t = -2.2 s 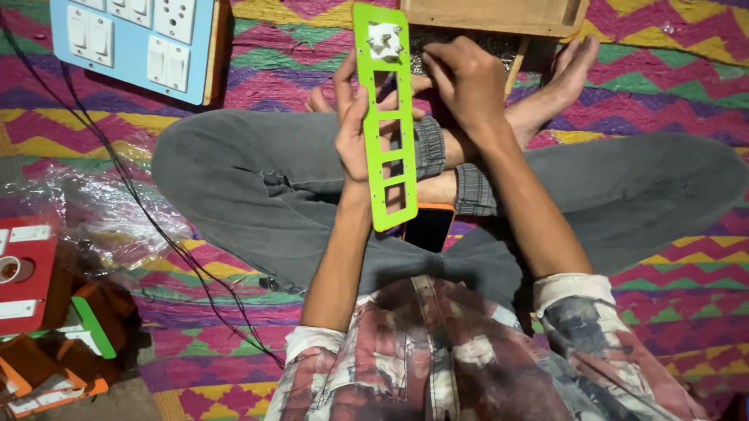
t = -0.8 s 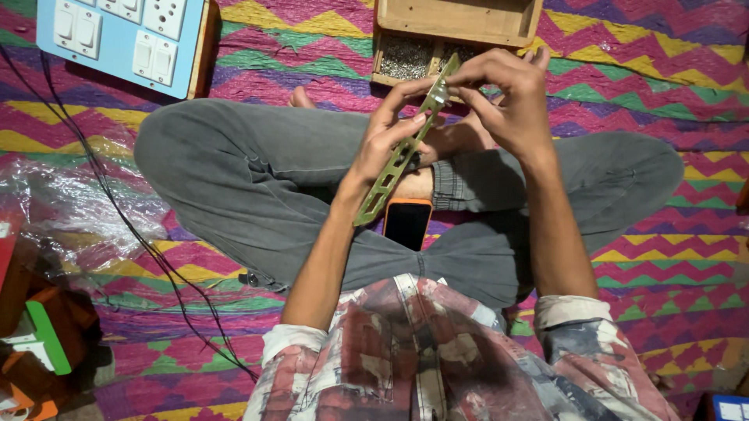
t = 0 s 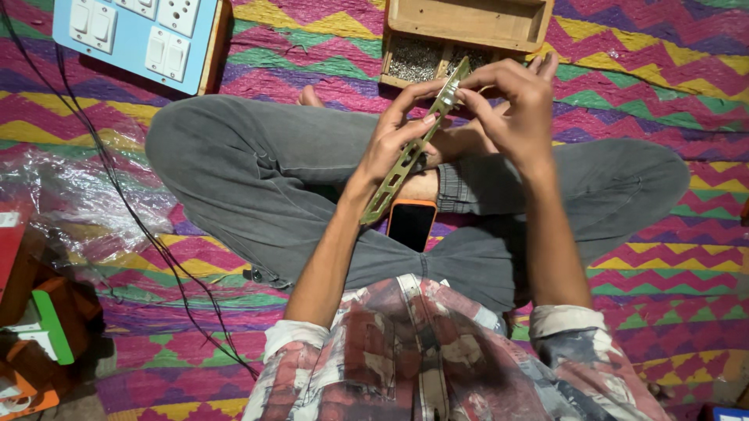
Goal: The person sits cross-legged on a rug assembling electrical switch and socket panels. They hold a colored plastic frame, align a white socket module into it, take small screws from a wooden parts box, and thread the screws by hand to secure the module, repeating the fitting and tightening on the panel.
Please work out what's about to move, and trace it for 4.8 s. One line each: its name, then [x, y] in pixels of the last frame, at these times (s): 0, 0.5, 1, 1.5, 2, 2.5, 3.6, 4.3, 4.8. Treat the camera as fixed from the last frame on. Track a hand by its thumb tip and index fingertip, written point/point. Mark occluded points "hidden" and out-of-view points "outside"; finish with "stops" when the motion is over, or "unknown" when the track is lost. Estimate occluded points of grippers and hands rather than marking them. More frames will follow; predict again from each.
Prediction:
lime green plastic switch panel frame: [414, 141] [420, 141] [421, 142] [425, 144] [413, 153] [409, 159] [407, 161] [361, 55] [346, 74]
white socket module: [449, 94] [452, 92] [453, 91] [467, 89] [467, 110] [470, 121] [471, 125] [441, 109] [405, 128]
left hand: [431, 119]/[442, 81] [433, 124]/[443, 82] [436, 124]/[445, 82] [442, 128]/[454, 87] [416, 114]/[444, 91] [412, 116]/[450, 101] [411, 115]/[446, 106] [398, 143]/[432, 93] [381, 107]/[418, 101]
right hand: [460, 92]/[467, 88] [458, 94]/[465, 88] [458, 95]/[467, 90] [468, 84]/[482, 79] [459, 122]/[459, 93] [468, 134]/[467, 105] [456, 143]/[466, 106] [441, 118]/[455, 94] [409, 129]/[422, 111]

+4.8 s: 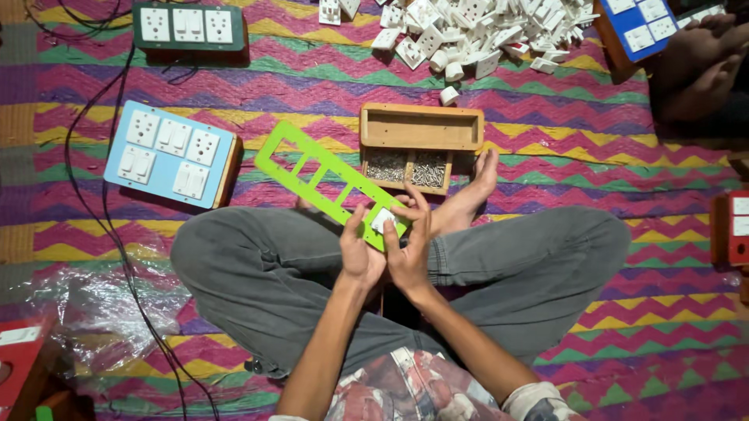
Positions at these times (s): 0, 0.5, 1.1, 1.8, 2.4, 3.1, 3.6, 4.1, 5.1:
lime green plastic switch panel frame: [331, 185] [333, 199] [339, 196] [343, 190] [370, 210] [363, 210] stops
white socket module: [384, 221] [378, 229] [386, 241] [390, 245] stops
left hand: [362, 207]/[393, 199] [362, 213]/[380, 209] [376, 221]/[385, 219] [384, 226]/[387, 232] [375, 222]/[394, 227] [362, 216]/[376, 242] [362, 216]/[379, 241] [359, 215]/[379, 240] [356, 218]/[393, 231]
right hand: [386, 222]/[396, 206] [388, 226]/[390, 214] [399, 237]/[399, 225] [407, 240]/[407, 230] stops

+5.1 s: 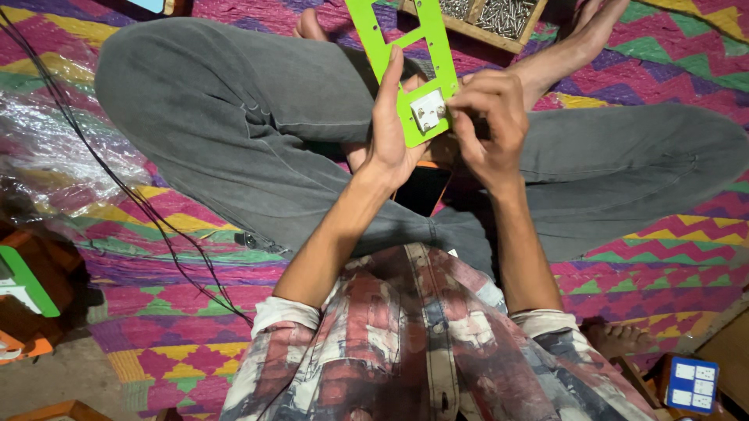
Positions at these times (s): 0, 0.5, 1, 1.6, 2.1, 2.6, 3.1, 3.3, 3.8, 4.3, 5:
lime green plastic switch panel frame: [404, 40] [404, 41] [408, 46] [409, 44] [411, 44] [412, 45] [412, 46] [401, 26] outside outside [401, 2]
white socket module: [428, 111] [430, 110] [431, 112] [431, 112] [432, 113] [431, 114] [431, 114] [430, 112] [428, 100] stops
left hand: [388, 57]/[436, 88] [391, 54]/[450, 87] [391, 60]/[442, 94] [393, 59]/[448, 87] [395, 60]/[446, 89] [395, 58]/[443, 90] [398, 65]/[440, 97] [397, 62]/[434, 95] [392, 51]/[423, 87] [390, 44]/[417, 74] [390, 39]/[430, 67]
right hand: [451, 106]/[456, 98] [486, 105]/[495, 100] [466, 116]/[476, 107] [466, 111]/[473, 105] [469, 108]/[468, 101] [458, 106]/[460, 100] [456, 108]/[459, 104] [458, 106]/[458, 103] [457, 94]/[463, 85] [452, 95]/[463, 84] [452, 98]/[463, 84]

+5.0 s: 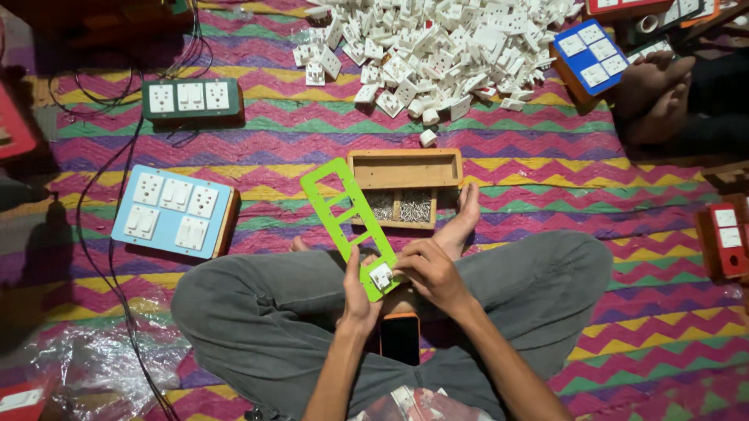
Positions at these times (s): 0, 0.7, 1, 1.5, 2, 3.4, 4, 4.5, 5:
lime green plastic switch panel frame: [351, 228] [343, 230] [339, 231] [338, 231] [338, 231] [335, 232] [334, 231] [310, 241] [327, 232]
white socket module: [382, 276] [377, 275] [375, 275] [376, 273] [374, 273] [372, 269] [374, 270] [356, 265] [368, 268]
left hand: [352, 248]/[382, 258] [342, 248]/[383, 250] [339, 249]/[384, 247] [338, 250]/[382, 248] [336, 249]/[381, 247] [333, 248]/[378, 243] [334, 249]/[377, 243] [329, 260]/[356, 245] [341, 259]/[370, 249]
right hand: [398, 273]/[400, 262] [395, 271]/[392, 262] [395, 277]/[393, 264] [393, 274]/[392, 262] [393, 275]/[393, 261] [391, 275]/[387, 261] [388, 272]/[393, 260] [429, 253]/[403, 248] [398, 269]/[394, 257]

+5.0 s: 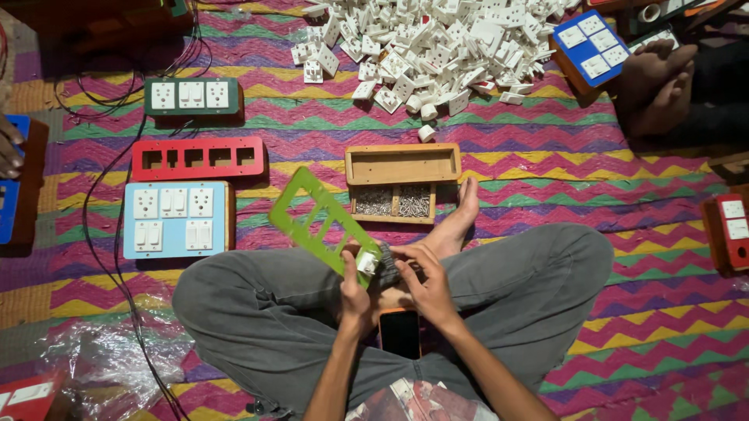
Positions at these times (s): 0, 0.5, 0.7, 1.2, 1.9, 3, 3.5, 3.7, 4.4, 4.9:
lime green plastic switch panel frame: [326, 228] [344, 225] [344, 225] [340, 226] [337, 232] [337, 235] [332, 235] [332, 230] [349, 245] [354, 246]
white socket module: [367, 263] [381, 269] [381, 271] [379, 270] [381, 279] stops
left hand: [341, 254]/[369, 244] [355, 252]/[377, 253] [355, 252]/[378, 254] [350, 251]/[376, 258] [349, 256]/[377, 270] [351, 258]/[388, 262] [346, 261]/[387, 262] [346, 259]/[382, 264] [350, 260]/[381, 269] [348, 259]/[387, 268]
right hand: [398, 264]/[394, 252] [397, 262]/[397, 254] [396, 264]/[395, 255] [394, 267]/[393, 255] [395, 273]/[396, 265] [394, 221]/[396, 215] [393, 216]/[396, 212] [394, 213]/[397, 208] [405, 275]/[406, 265] [400, 274]/[399, 263]

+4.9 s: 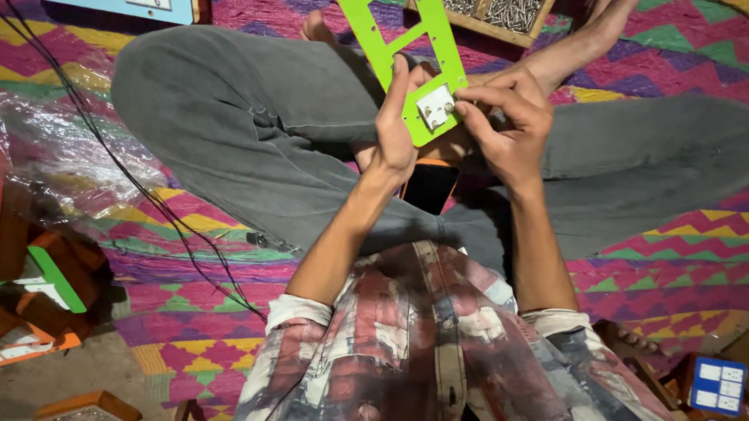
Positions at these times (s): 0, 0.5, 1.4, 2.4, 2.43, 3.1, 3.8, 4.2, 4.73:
left hand: [393, 62]/[444, 90] [397, 62]/[453, 82] [384, 61]/[455, 75] [381, 62]/[456, 71] [380, 62]/[456, 71] [382, 61]/[457, 71] [387, 62]/[458, 78] [392, 64]/[451, 89] [385, 58]/[454, 80]
right hand: [460, 103]/[467, 87] [462, 107]/[467, 89] [450, 118]/[471, 91] [447, 114]/[471, 96] [447, 115]/[473, 96] [450, 112]/[473, 97] [458, 102]/[462, 90] stops

